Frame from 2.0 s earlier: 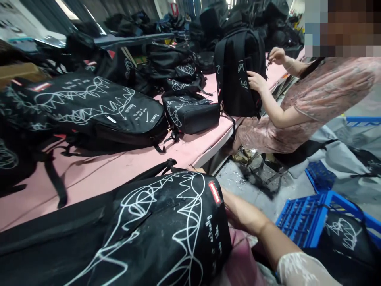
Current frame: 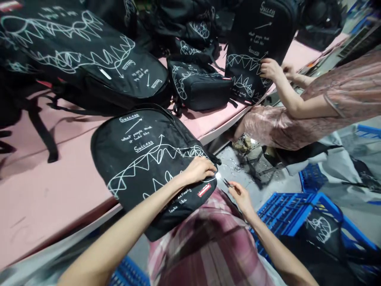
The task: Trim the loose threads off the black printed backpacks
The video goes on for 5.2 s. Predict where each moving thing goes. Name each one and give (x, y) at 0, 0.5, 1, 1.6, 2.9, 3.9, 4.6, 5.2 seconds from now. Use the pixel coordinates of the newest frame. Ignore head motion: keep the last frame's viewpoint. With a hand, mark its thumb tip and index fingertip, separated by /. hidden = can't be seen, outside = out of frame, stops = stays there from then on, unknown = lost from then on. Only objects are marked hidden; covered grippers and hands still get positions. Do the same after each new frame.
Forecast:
small black thread snips: (228, 184) (221, 193) (218, 192) (227, 179) (214, 181) (220, 175) (217, 177) (216, 177)
left hand: (213, 173)/(215, 172) (210, 180)/(208, 184) (209, 182)/(208, 185) (212, 209)/(222, 206) (197, 198)/(199, 196) (192, 203)/(196, 200) stops
right hand: (228, 186)/(226, 182) (220, 195)/(219, 193) (217, 194)/(216, 190) (225, 184)/(224, 177) (213, 186)/(210, 183) (217, 182)/(214, 178) (215, 182)/(212, 181) (212, 184)/(209, 181)

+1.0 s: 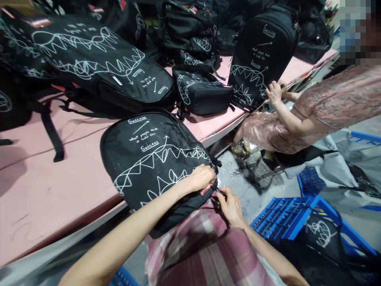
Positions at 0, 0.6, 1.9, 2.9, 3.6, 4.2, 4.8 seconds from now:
small black thread snips: (220, 191) (229, 179) (216, 181) (222, 175) (219, 177) stops
left hand: (211, 181)/(210, 184) (214, 207)/(224, 204) (200, 196)/(202, 195) (196, 200)/(199, 198) (195, 202)/(201, 200) stops
right hand: (219, 193)/(218, 190) (226, 184)/(225, 178) (215, 185)/(212, 182) (218, 181)/(215, 178) (216, 182)/(214, 181) stops

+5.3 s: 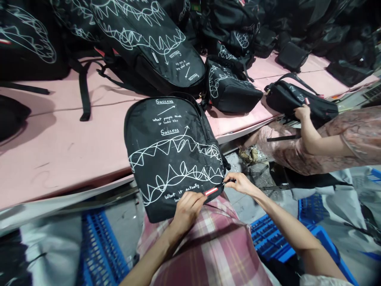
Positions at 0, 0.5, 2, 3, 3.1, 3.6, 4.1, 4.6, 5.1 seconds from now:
small black thread snips: (229, 181) (228, 181) (224, 184) (222, 185) (223, 185) (220, 187) (218, 187) (218, 187) (225, 178)
left hand: (203, 202)/(208, 199) (203, 202)/(207, 199) (202, 202)/(207, 200) (201, 203)/(206, 201) (200, 203)/(206, 201) (200, 203)/(205, 202) (199, 204)/(204, 202) (199, 205)/(204, 202) (200, 198)/(202, 189)
right hand: (224, 185)/(224, 183) (223, 186)/(223, 184) (219, 187)/(218, 186) (219, 188)/(218, 187) (219, 188)/(219, 187) (216, 189)/(216, 188) (214, 191)/(214, 189) (213, 191)/(213, 189) (220, 181)/(220, 181)

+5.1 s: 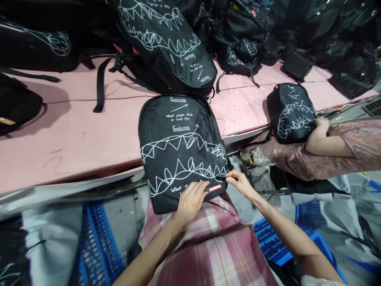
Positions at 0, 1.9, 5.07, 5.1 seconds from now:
black backpack with white print: (183, 152) (188, 139) hidden hidden
small black thread snips: (230, 176) hidden (210, 122) (210, 122)
left hand: (206, 193)/(209, 185) (207, 118)/(211, 112) unknown
right hand: (226, 179)/(225, 179) (211, 153)/(208, 155) unknown

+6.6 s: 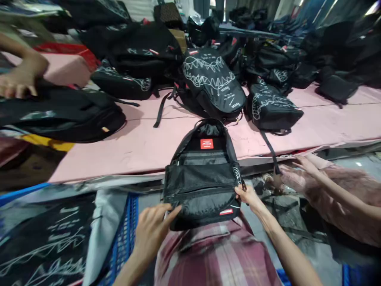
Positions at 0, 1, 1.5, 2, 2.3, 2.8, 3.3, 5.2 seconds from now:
black backpack with white print: (202, 179) (202, 174) (202, 180) (196, 185) (198, 183) (201, 185) (205, 183) hidden
left hand: (168, 216)/(181, 207) (178, 152)/(183, 151) (201, 170)/(200, 177) (197, 171)/(195, 177) (197, 170)/(196, 175) (180, 172)/(187, 165) (186, 173)/(191, 166) unknown
right hand: (234, 187)/(241, 195) (231, 187)/(236, 196) (237, 177)/(239, 182) (202, 160)/(204, 162) (189, 155)/(189, 153) (202, 157)/(205, 160) (204, 157)/(207, 160) unknown

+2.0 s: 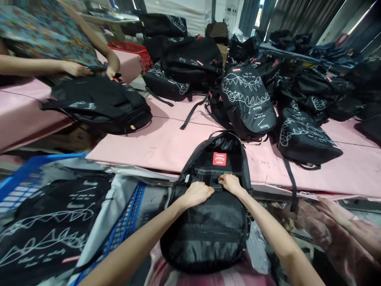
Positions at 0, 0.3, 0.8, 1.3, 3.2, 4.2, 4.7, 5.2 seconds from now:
black backpack with white print: (208, 205) (211, 204) (213, 206) (217, 205) hidden hidden hidden (221, 196)
left hand: (213, 191)/(209, 195) (213, 189)/(210, 194) (195, 185)/(203, 179) (201, 188)/(206, 182) unknown
right hand: (219, 179)/(220, 180) (208, 170)/(208, 167) (220, 175)/(221, 178) (221, 175)/(223, 178) unknown

